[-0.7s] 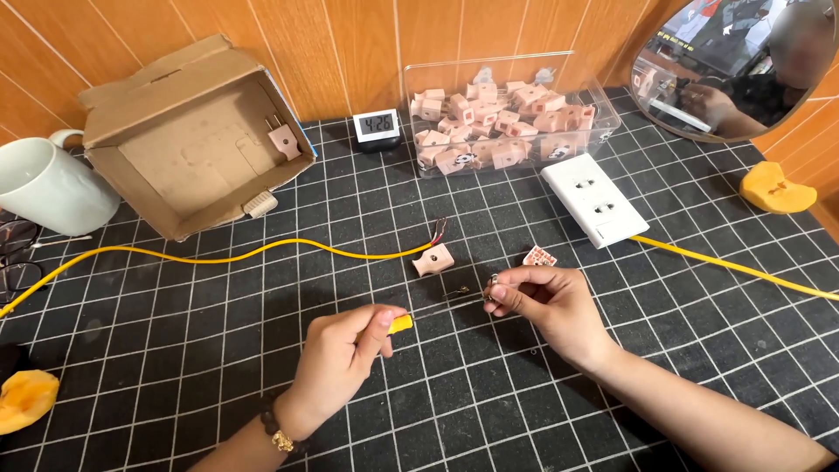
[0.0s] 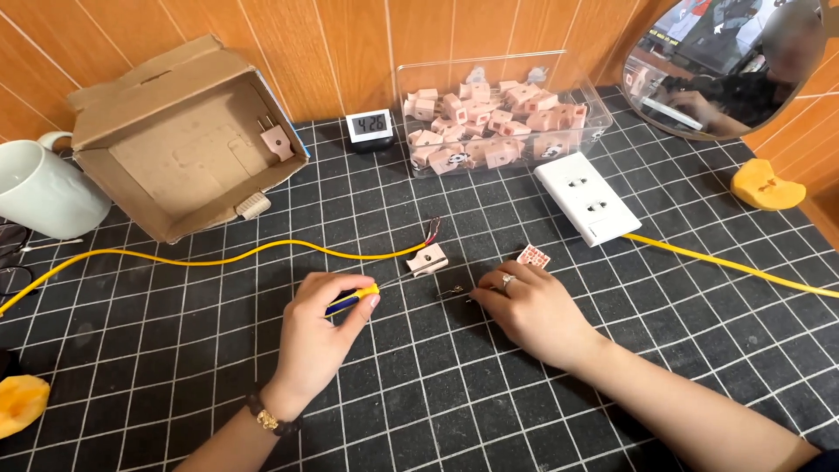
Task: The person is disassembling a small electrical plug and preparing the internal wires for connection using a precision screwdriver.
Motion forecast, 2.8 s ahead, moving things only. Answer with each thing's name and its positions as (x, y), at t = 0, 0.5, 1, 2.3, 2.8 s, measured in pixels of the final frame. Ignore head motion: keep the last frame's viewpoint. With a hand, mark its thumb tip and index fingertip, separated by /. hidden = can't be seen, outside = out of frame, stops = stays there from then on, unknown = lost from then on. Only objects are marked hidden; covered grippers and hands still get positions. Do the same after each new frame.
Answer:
yellow and blue precision screwdriver: (366, 292) (368, 294) (368, 294) (394, 316) (392, 316)
small metal plug pin: (454, 291) hidden hidden (486, 287) (486, 291)
left hand: (375, 298)/(373, 287) (375, 301)/(374, 288) (375, 301)/(374, 288) (395, 321)/(402, 304) (375, 314)/(393, 305)
right hand: (483, 296)/(478, 292) (468, 336)/(448, 327) (461, 337)/(452, 331) (492, 294)/(481, 286) (491, 300)/(480, 288)

